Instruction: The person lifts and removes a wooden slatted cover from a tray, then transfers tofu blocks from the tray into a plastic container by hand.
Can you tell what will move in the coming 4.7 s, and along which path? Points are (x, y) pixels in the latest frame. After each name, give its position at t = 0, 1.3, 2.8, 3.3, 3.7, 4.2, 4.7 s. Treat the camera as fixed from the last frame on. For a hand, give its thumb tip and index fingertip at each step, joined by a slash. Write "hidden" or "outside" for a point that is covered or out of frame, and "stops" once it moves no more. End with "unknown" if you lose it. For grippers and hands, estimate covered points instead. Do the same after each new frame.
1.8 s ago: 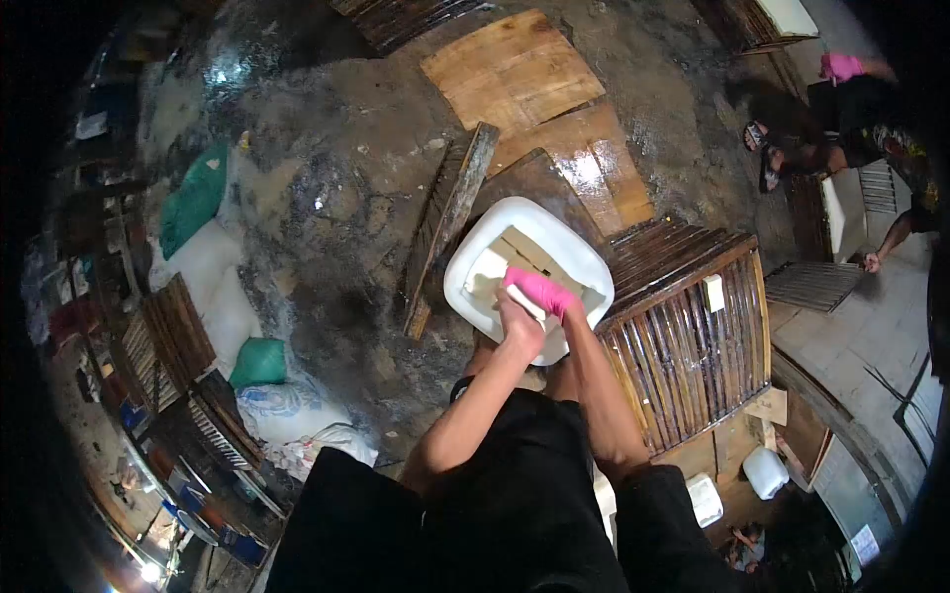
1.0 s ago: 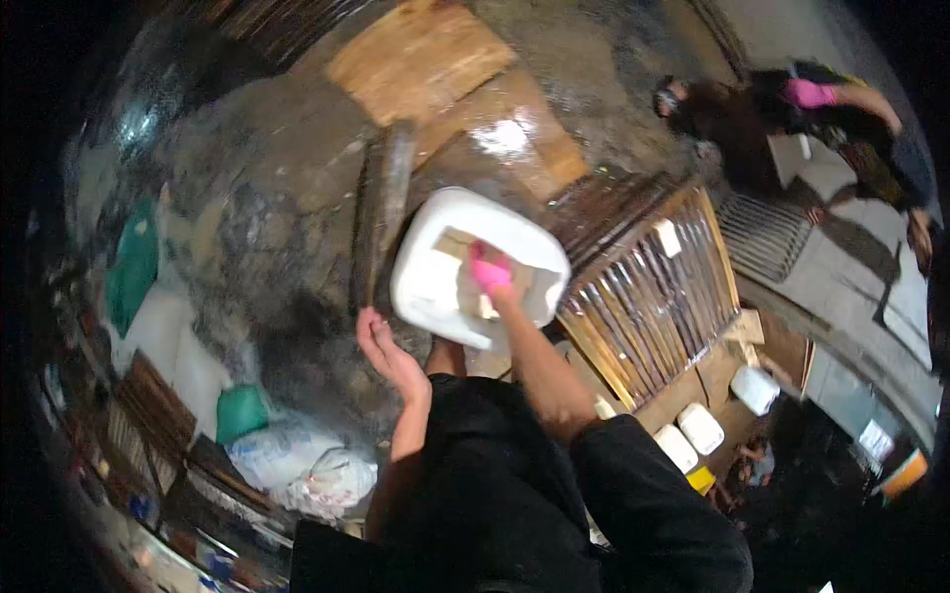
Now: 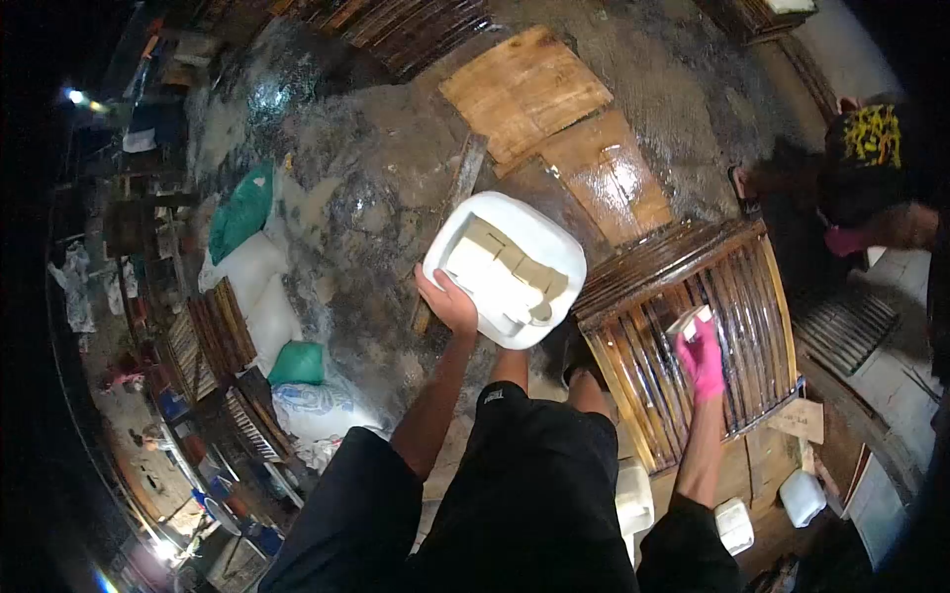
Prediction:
wooden slatted cover: (695, 353) (700, 342) (391, 198) (409, 235) (428, 230) stops
left hand: (435, 272)/(417, 265) (585, 355)/(581, 354) (314, 320)/(337, 307) (392, 438)/(399, 443) (315, 314)/(321, 308) (409, 402)/(404, 387) (469, 398)/(458, 375)
right hand: (690, 325)/(694, 312) (658, 439)/(659, 433) (368, 159)/(377, 163) (379, 263)/(383, 264) (498, 376)/(493, 374) (673, 452)/(680, 453) (681, 435)/(672, 420)

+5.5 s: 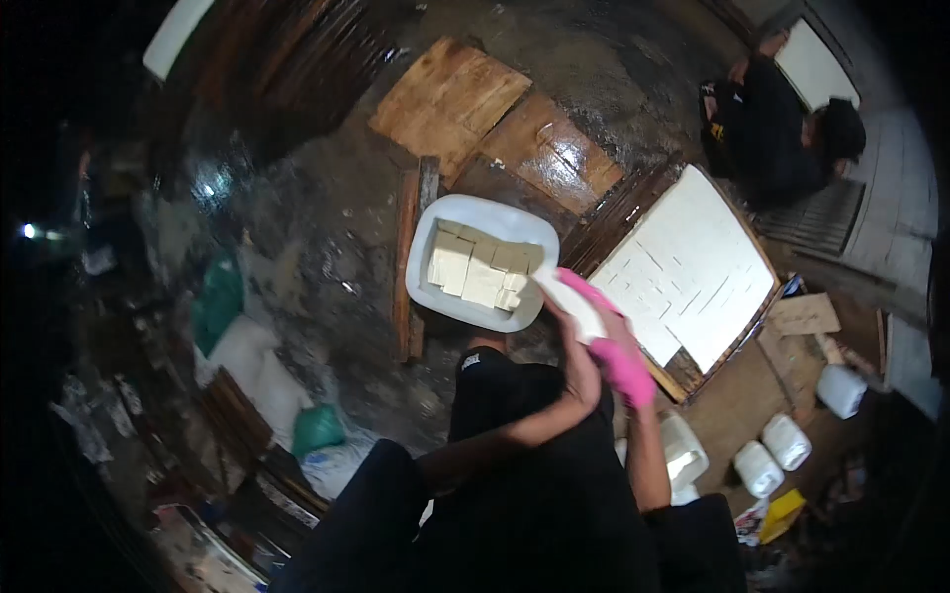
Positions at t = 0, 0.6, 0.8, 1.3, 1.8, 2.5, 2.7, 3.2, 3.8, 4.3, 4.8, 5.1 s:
row of tofu blocks: (573, 305) (525, 287) (521, 285) hidden hidden hidden hidden hidden hidden hidden hidden hidden
row of tofu blocks: hidden hidden hidden hidden (661, 340) (666, 348) (684, 349) (492, 273) (501, 273) (516, 294) (498, 284) hidden
left hand: (562, 313)/(554, 289) (528, 287)/(535, 296) (501, 283)/(521, 290) (474, 262)/(493, 259) (626, 325)/(619, 336) (641, 346)/(631, 346) (663, 348)/(652, 326) (467, 252)/(469, 257) (483, 239)/(485, 234) (487, 243)/(491, 238) (475, 236)/(475, 234) (460, 241)/(467, 239)
right hand: (593, 338)/(580, 283) (520, 254)/(535, 250) (523, 257)/(538, 253) (542, 292)/(532, 285) (674, 350)/(683, 347) (692, 342)/(675, 329) (691, 332)/(677, 311) (483, 253)/(475, 257) (542, 227)/(532, 221) (551, 245)/(554, 238) (523, 233)/(534, 226) (501, 250)/(511, 242)

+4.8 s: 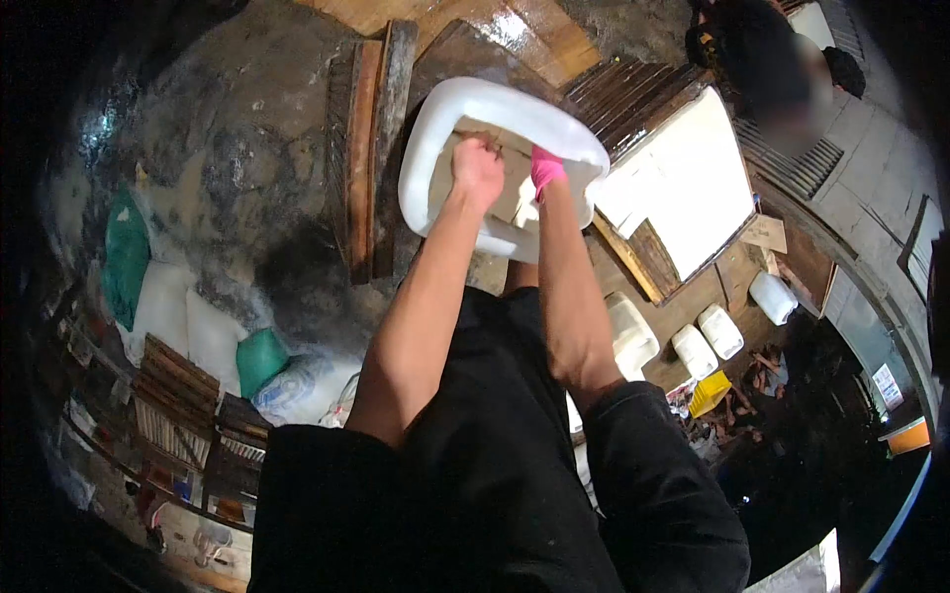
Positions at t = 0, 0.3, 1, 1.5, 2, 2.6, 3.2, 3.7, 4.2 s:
row of tofu blocks: hidden hidden (635, 217) (670, 264) (523, 187) (554, 192) hidden hidden hidden
left hand: (486, 135)/(485, 132) (465, 141)/(472, 138) (608, 225)/(634, 192) (658, 303)/(677, 237) (509, 192)/(475, 158) (549, 167)/(555, 177) (556, 158)/(564, 163) (496, 155)/(500, 144) (436, 351)/(417, 338)
right hand: (538, 130)/(546, 122) (519, 154)/(529, 143) (643, 221)/(642, 216) (660, 262)/(669, 242) (518, 184)/(515, 174) (562, 142)/(570, 137) (566, 173)/(571, 172) (640, 279)/(629, 260) (699, 274)/(702, 271)

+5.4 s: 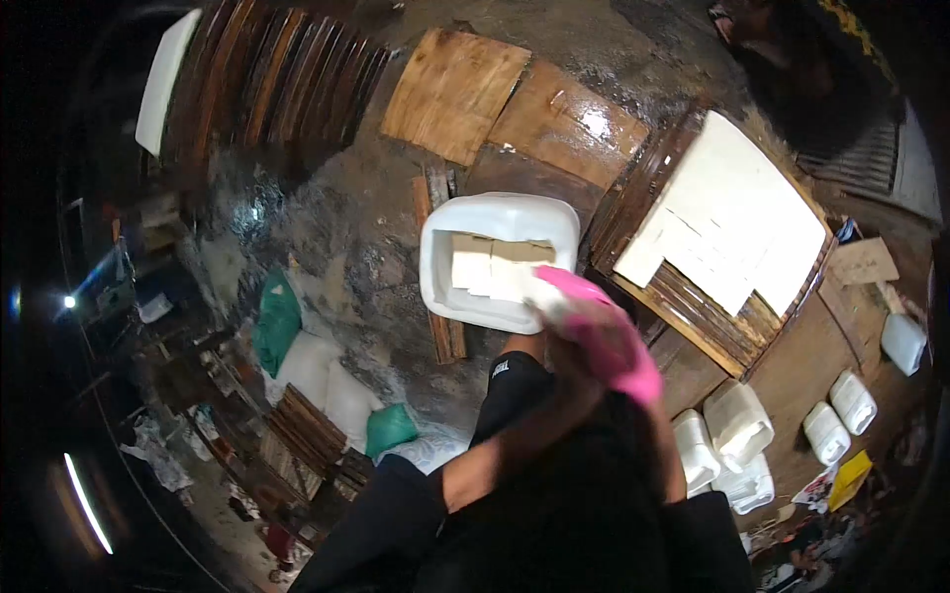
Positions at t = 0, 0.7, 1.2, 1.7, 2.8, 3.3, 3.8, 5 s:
row of tofu blocks: (552, 301) (495, 273) (482, 275) hidden hidden hidden hidden hidden
row of tofu blocks: hidden hidden hidden (739, 289) (671, 310) (494, 267) (495, 272) hidden
left hand: (572, 315)/(590, 299) (383, 354)/(393, 339) (401, 371)/(408, 362) (454, 390)/(452, 385) (631, 341)/(618, 297) (429, 305)/(458, 289) (397, 355)/(406, 336) (685, 251)/(660, 215)
right hand: (577, 331)/(571, 298) (466, 243)/(484, 242) (475, 260)/(487, 257) (745, 320)/(740, 310) (697, 330)/(692, 298) (490, 247)/(502, 243) (490, 241)/(496, 239) (728, 248)/(709, 242)

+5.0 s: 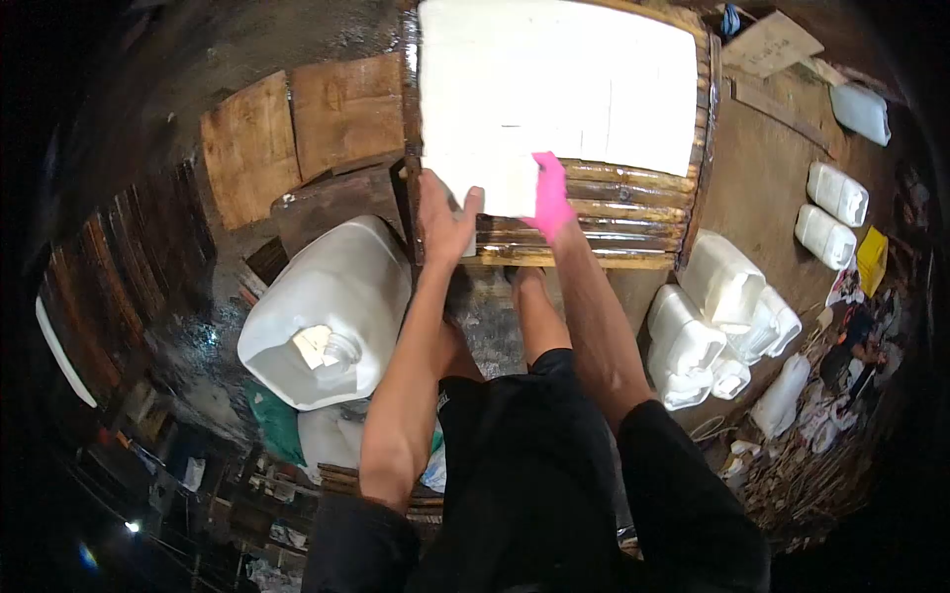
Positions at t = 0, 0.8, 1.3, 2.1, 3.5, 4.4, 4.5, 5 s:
row of tofu blocks: (502, 191) (329, 346) (322, 347) hidden hidden hidden hidden hidden
row of tofu blocks: hidden hidden hidden (652, 150) (410, 332) (332, 331) stops
left hand: (478, 194)/(427, 172) (315, 338)/(336, 318) (309, 362)/(330, 340) (451, 212)/(418, 184) (394, 385)/(386, 339) (273, 351)/(283, 335) (274, 344)/(283, 326) (281, 343)/(291, 328)
right hand: (536, 150)/(506, 158) (326, 305)/(342, 282) (332, 302)/(349, 293) (721, 164)/(721, 155) (441, 345)/(411, 336) (301, 282)/(314, 272) (304, 278)/(318, 266) (313, 269)/(332, 252)

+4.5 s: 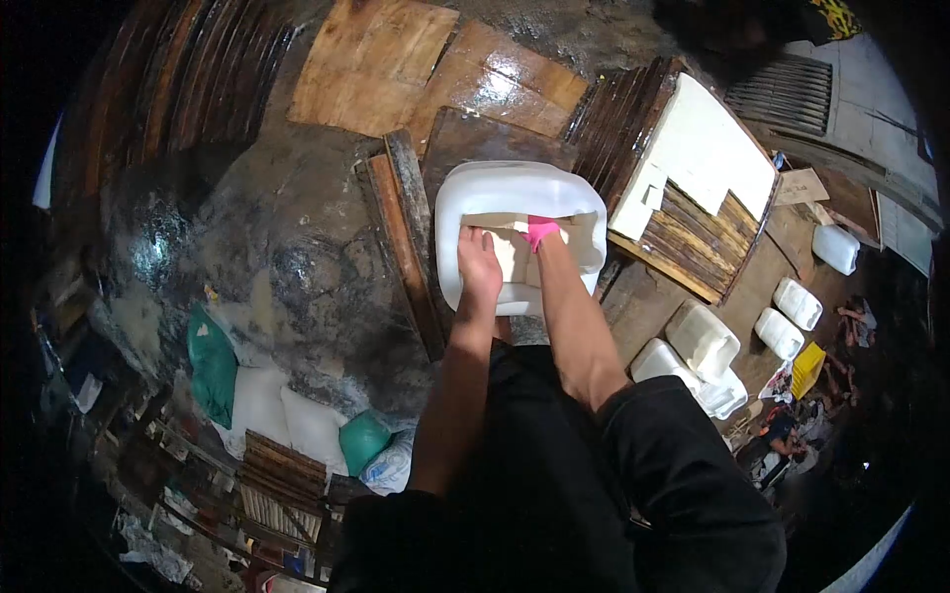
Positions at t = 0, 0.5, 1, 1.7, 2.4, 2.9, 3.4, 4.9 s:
white tofu slab: hidden hidden hidden (708, 192) (695, 278) (565, 236) hidden hidden
left hand: (460, 225)/(465, 214) (466, 229)/(465, 223) (507, 263)/(490, 241) (495, 239)/(487, 247) (444, 253)/(422, 240) (433, 244)/(422, 234) (431, 242)/(424, 234) (427, 238)/(405, 260)
right hand: (518, 183)/(520, 183) (521, 182)/(540, 180) (527, 254)/(519, 233) (726, 195)/(724, 192) (692, 277)/(673, 259) (557, 190)/(564, 180) (574, 199)/(579, 193) (714, 166)/(690, 158)

